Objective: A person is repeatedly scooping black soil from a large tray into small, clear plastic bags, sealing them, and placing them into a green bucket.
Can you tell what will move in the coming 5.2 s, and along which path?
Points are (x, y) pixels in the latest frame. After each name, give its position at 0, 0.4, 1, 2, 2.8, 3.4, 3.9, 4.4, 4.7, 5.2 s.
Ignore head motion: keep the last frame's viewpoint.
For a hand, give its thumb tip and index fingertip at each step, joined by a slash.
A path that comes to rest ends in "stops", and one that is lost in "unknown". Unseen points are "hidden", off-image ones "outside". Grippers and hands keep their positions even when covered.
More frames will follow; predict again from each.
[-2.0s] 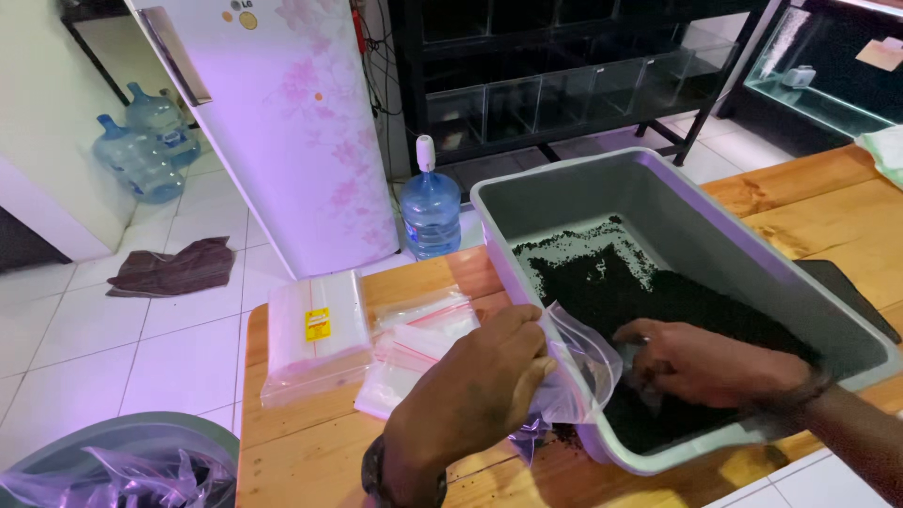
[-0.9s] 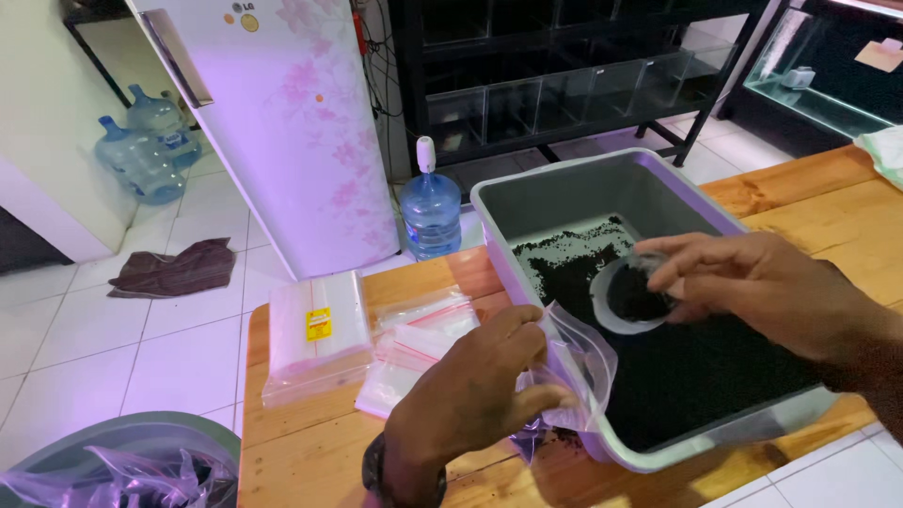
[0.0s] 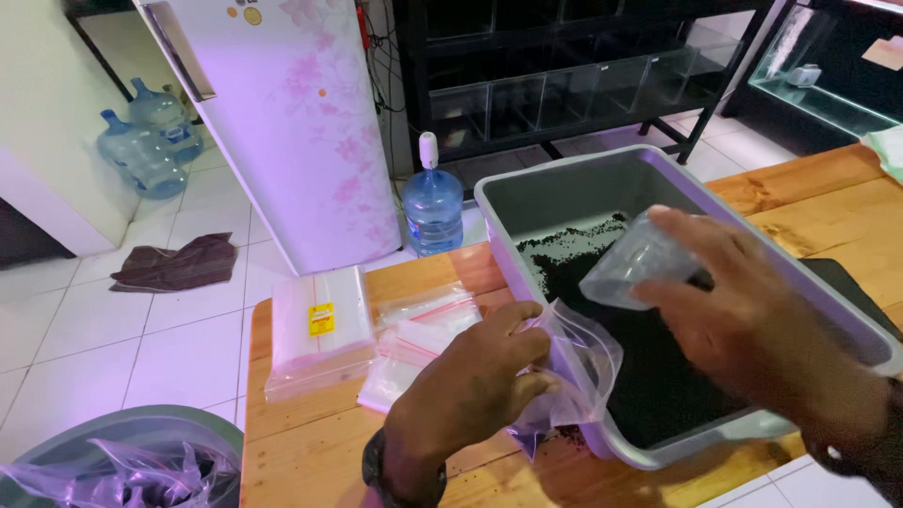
clear plastic scoop cup: (638, 264) (623, 352) (641, 337) (586, 299) (617, 351) (647, 321) (626, 289) (606, 299) (644, 275) (635, 359)
right hand: (667, 303)/(647, 291) (650, 360)/(620, 367) (670, 332)/(660, 343) (606, 352)/(596, 344) (616, 365)/(606, 369) (675, 322)/(674, 330) (671, 302)/(648, 304) (628, 365)/(611, 336) (665, 293)/(649, 300) (641, 370)/(642, 377)

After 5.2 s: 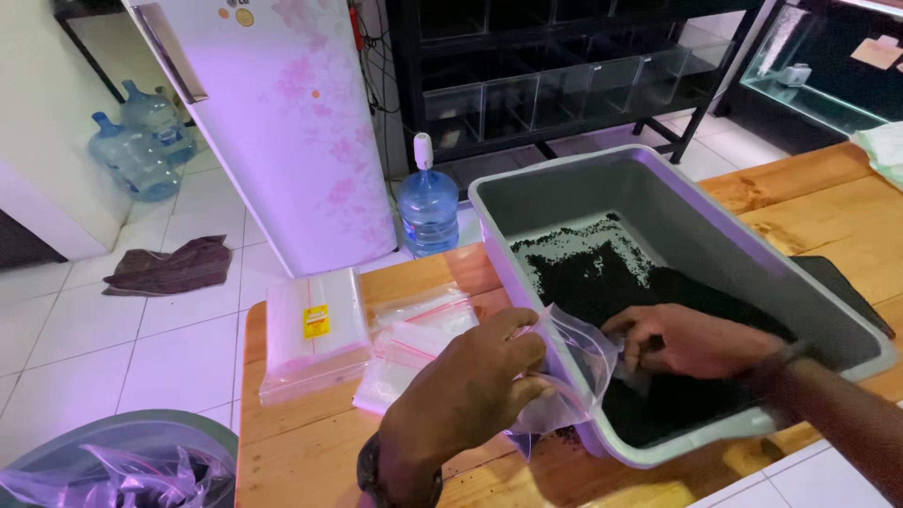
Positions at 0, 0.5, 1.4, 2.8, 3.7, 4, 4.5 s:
clear plastic scoop cup: (631, 360) (657, 311) (587, 303) (631, 365) stops
clear zip bag with black soil: (567, 378) (564, 380) (558, 392) (551, 389) (433, 465) (429, 466) (446, 468)
left hand: (544, 391)/(534, 372) (545, 391)/(529, 376) (540, 383)/(538, 365) (551, 331)/(550, 334) (393, 427)/(392, 433) outside/(396, 423) (421, 474)/(411, 438)
right hand: (637, 370)/(638, 378) (687, 311)/(678, 316) (593, 352)/(603, 353) (601, 430)/(597, 426) (505, 436)/(501, 423) (477, 482)/(482, 388) (426, 489)/(407, 457)

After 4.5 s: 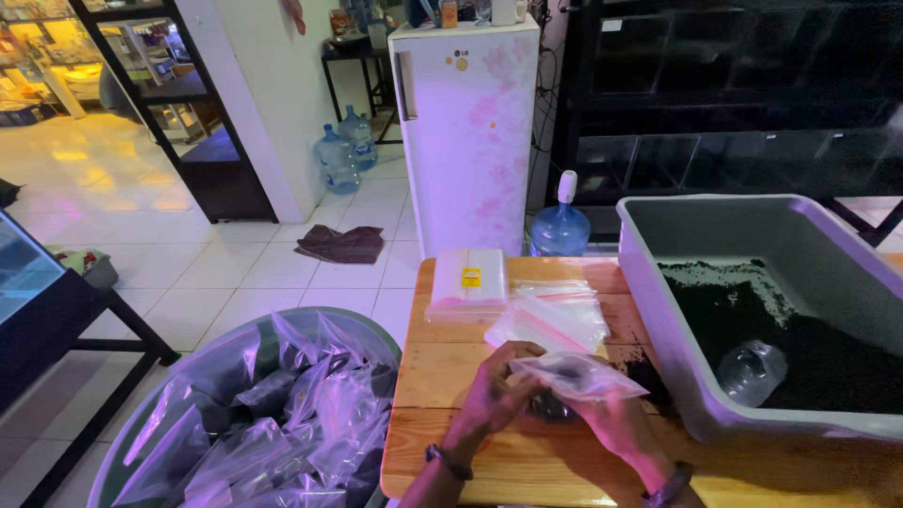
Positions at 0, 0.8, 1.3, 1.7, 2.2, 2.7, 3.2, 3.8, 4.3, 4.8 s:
clear zip bag with black soil: (567, 384) (559, 376) (560, 380) (556, 377) (557, 379) (560, 379) (557, 390) (560, 387) (549, 366) (426, 347)
left hand: (548, 381)/(544, 357) (559, 347)/(559, 344) (570, 350)/(569, 348) (535, 345)/(532, 347) (555, 349)/(555, 347) (546, 360)/(540, 342) (529, 355)/(515, 380) (534, 371)/(538, 362) (513, 349)/(515, 345) (389, 358)/(390, 343)
right hand: (551, 388)/(537, 369) (590, 356)/(597, 335) (578, 358)/(577, 349) (582, 356)/(580, 353) (585, 356)/(585, 353) (627, 379)/(653, 346) (601, 407)/(602, 368) (594, 390)/(587, 393) (596, 349)/(592, 376) (461, 323)/(458, 337)

